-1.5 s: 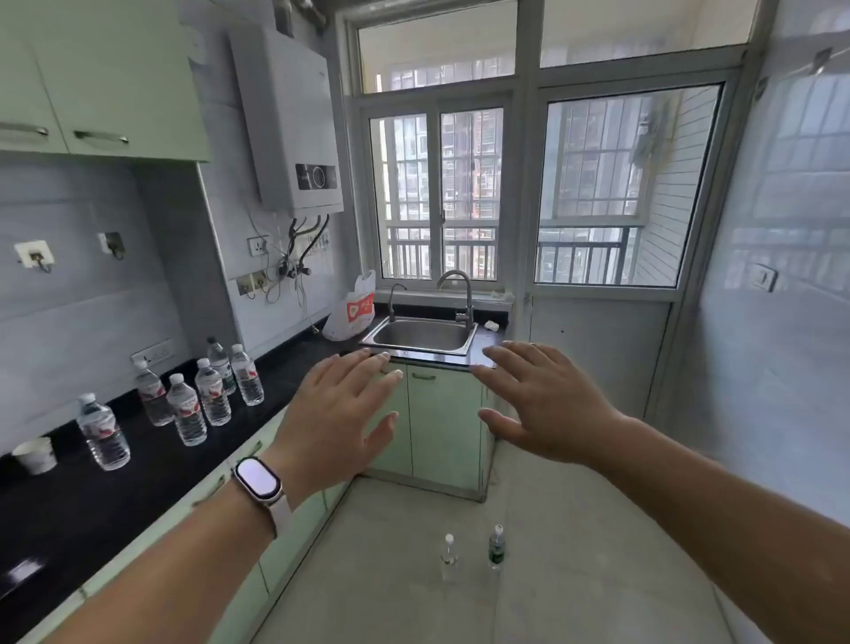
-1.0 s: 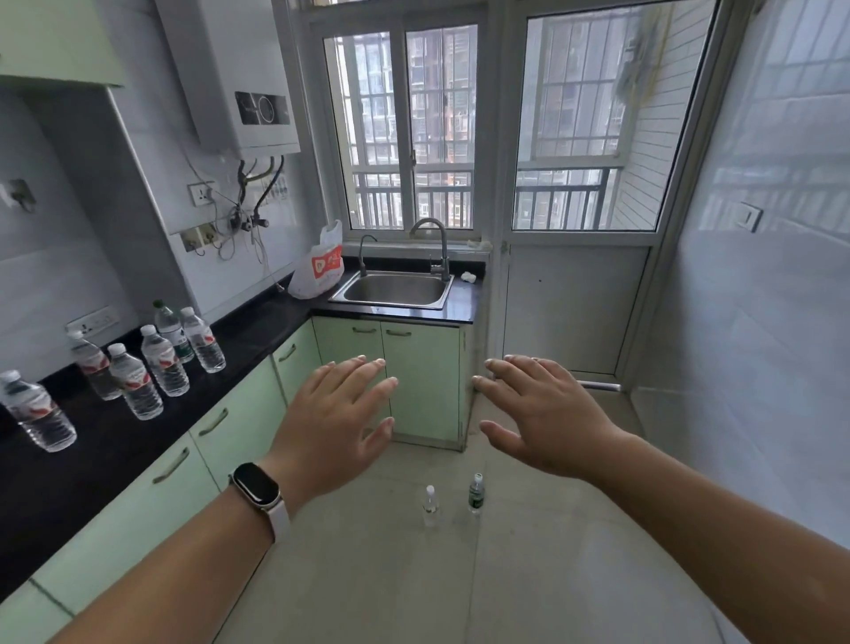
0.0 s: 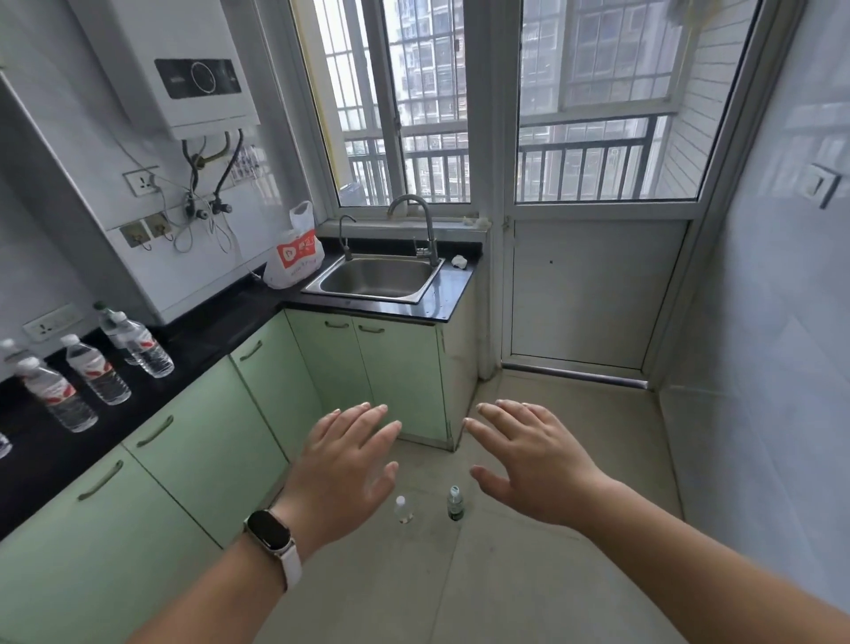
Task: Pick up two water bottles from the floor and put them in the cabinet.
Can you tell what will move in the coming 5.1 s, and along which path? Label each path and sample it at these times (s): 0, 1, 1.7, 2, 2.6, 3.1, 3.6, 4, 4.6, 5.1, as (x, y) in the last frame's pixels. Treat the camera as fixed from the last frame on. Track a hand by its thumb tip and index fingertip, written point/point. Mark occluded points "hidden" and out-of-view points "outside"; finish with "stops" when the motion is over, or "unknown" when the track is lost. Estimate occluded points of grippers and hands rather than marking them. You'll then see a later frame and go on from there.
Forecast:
clear water bottle with red-and-white label: (402, 511) (402, 511) (402, 511) (402, 511) (402, 511) (402, 510) (400, 494) (380, 450) (299, 420) (162, 481)
clear water bottle with dark green label: (454, 503) (454, 503) (454, 503) (454, 503) (454, 503) (452, 501) (437, 477) (417, 429) (342, 399) (222, 434)
left hand: (389, 466)/(390, 430) (376, 383)/(376, 377) (404, 424)/(394, 428) (406, 483)/(393, 482) (416, 516)/(394, 511) (414, 509)/(395, 507) (412, 493)/(394, 491) (396, 446)/(375, 448) (318, 418)/(291, 411) (192, 468)/(150, 473)
right hand: (476, 471)/(475, 425) (426, 382)/(428, 368) (448, 423)/(445, 415) (450, 466)/(449, 451) (457, 510)/(458, 488) (450, 508)/(449, 492) (434, 483)/(434, 469) (413, 434)/(413, 420) (338, 405)/(336, 391) (219, 447)/(212, 425)

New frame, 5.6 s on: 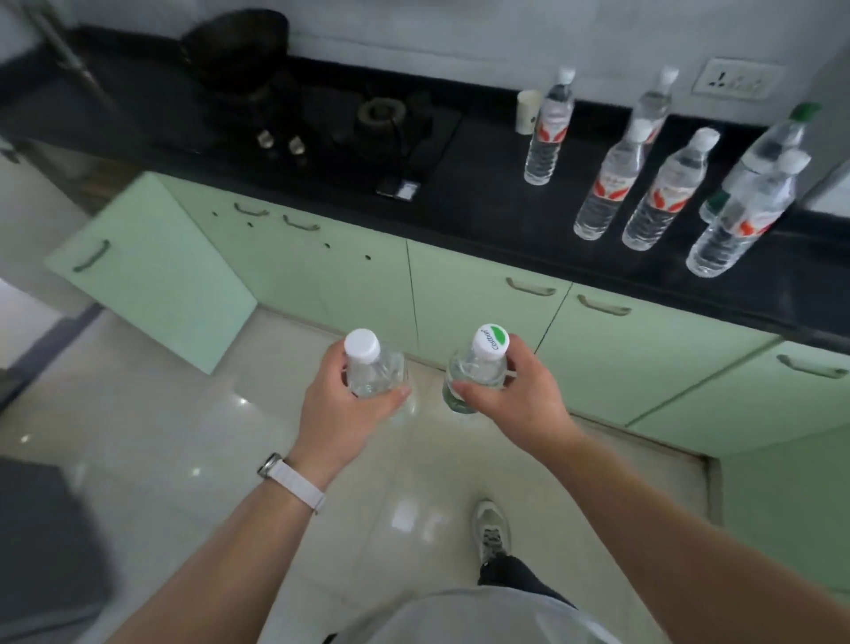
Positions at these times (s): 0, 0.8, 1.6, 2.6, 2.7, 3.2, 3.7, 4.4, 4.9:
clear water bottle with red-and-white label: (375, 373) (153, 349) outside outside outside outside outside outside outside
clear water bottle with dark green label: (477, 369) (263, 295) outside outside outside outside outside outside outside
left hand: (407, 388)/(371, 350) (202, 356)/(149, 345) outside outside outside outside outside outside outside
right hand: (453, 384)/(477, 344) (251, 316)/(249, 279) outside outside outside outside outside outside outside/(7, 125)

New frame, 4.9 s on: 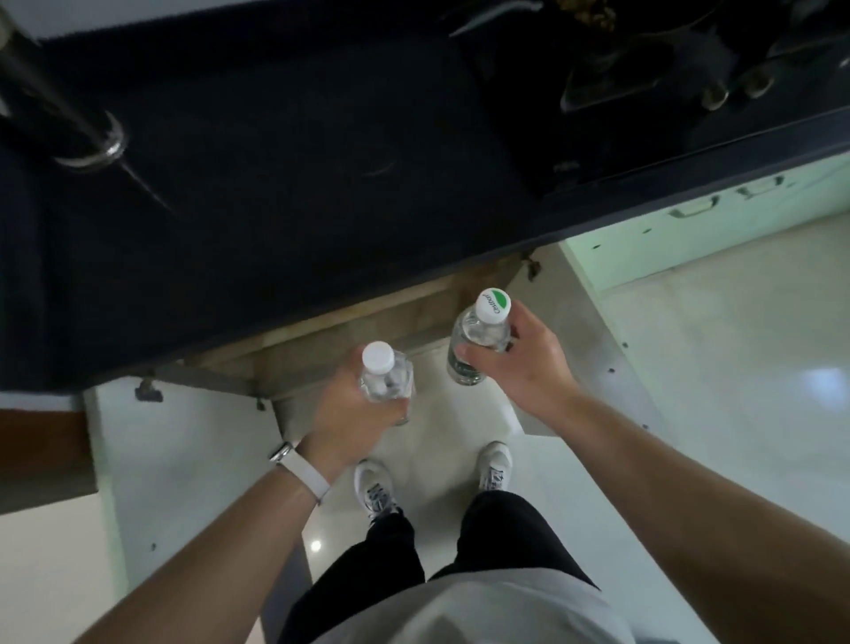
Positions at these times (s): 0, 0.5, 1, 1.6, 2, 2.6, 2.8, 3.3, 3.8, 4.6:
clear water bottle with red-and-white label: (386, 380) (403, 370) (410, 360) (391, 326) (370, 300) (362, 294) (361, 290) (333, 273) (304, 261) (312, 269)
clear water bottle with dark green label: (478, 337) (473, 358) (453, 353) (439, 317) (417, 289) (406, 277) (406, 272) (387, 255) (359, 236) (361, 245)
left hand: (394, 411)/(391, 389) (416, 389)/(401, 358) (417, 362)/(405, 333) (392, 326)/(375, 289) (370, 295)/(362, 268) (371, 296)/(347, 272) (376, 300)/(347, 277) (346, 279)/(328, 263) (318, 267)/(299, 249) (354, 306)/(343, 284)
right hand: (456, 349)/(479, 305) (458, 364)/(474, 336) (446, 351)/(454, 333) (433, 305)/(443, 290) (408, 274)/(418, 258) (396, 290)/(415, 251) (396, 294)/(415, 261) (379, 275)/(395, 246) (352, 256)/(367, 229) (383, 288)/(384, 263)

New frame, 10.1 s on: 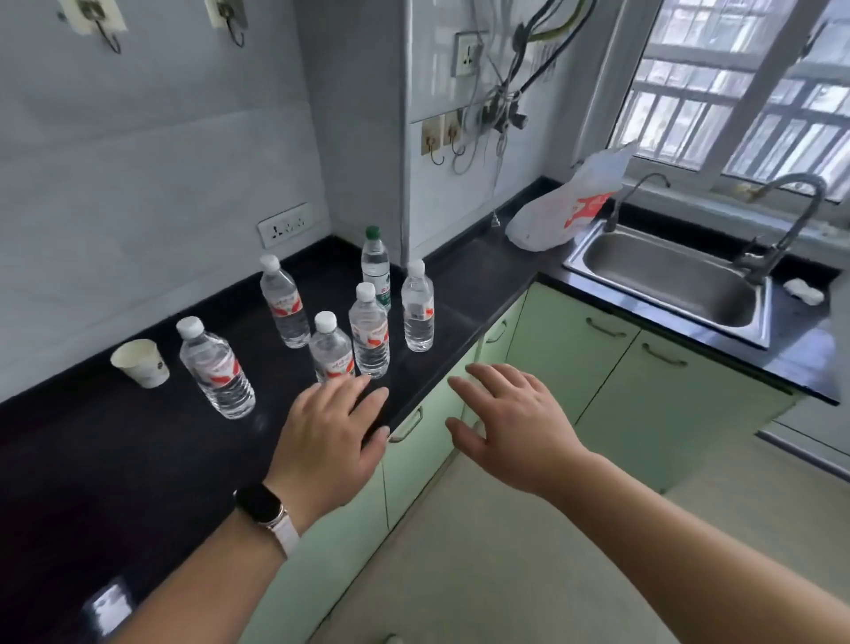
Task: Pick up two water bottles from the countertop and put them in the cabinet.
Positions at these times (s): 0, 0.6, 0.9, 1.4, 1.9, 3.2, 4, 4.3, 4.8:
clear water bottle with red-and-white label: (332, 353) (332, 353) (332, 353) (331, 360) (319, 364) outside hidden hidden hidden
clear water bottle with red-and-white label: (371, 332) (371, 332) (371, 332) (367, 329) (361, 331) outside hidden hidden hidden
left hand: (379, 428)/(374, 397) (332, 382)/(321, 371) (340, 367)/(311, 347) (354, 360)/(322, 330) (346, 359)/(312, 342) unknown
right hand: (452, 422)/(456, 386) (392, 349)/(394, 325) (384, 330)/(385, 300) (367, 340)/(362, 304) (362, 344)/(355, 311) outside unknown

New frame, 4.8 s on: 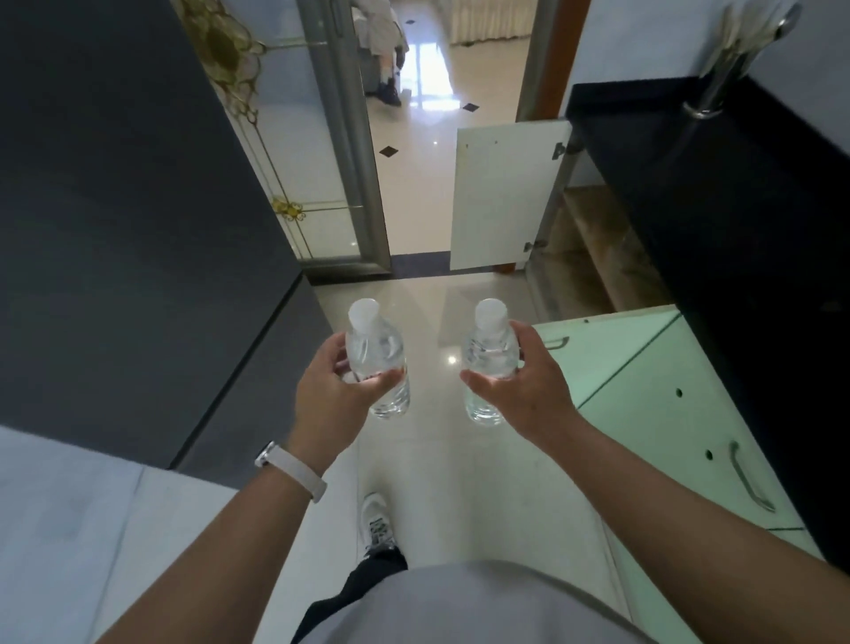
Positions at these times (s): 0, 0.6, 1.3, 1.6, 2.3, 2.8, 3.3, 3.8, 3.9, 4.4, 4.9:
clear water bottle with red-and-white label: (377, 359) (320, 234) (440, 129) (490, 112) (540, 99) (548, 126) (560, 172) (559, 220) (558, 228) (568, 214) (591, 190)
clear water bottle with red-and-white label: (490, 361) (406, 239) (497, 140) (543, 131) (561, 117) (564, 138) (576, 192) (568, 247) (567, 254) (578, 241) (606, 209)
left hand: (400, 375)/(372, 338) (337, 250)/(319, 218) (450, 140)/(440, 121) (497, 126)/(492, 108) (537, 108)/(548, 96) (541, 136)/(553, 123) (557, 179)/(565, 171) (556, 228)/(565, 217) (555, 236)/(564, 225) (567, 220)/(576, 210) (593, 194)/(600, 182)
right hand: (461, 375)/(492, 330) (382, 247)/(412, 215) (477, 144)/(501, 124) (526, 135)/(549, 118) (548, 116)/(577, 112) (553, 132)/(584, 140) (564, 192)/(586, 189) (557, 244)/(578, 245) (557, 250)/(579, 252) (569, 237)/(591, 235) (599, 203)/(615, 199)

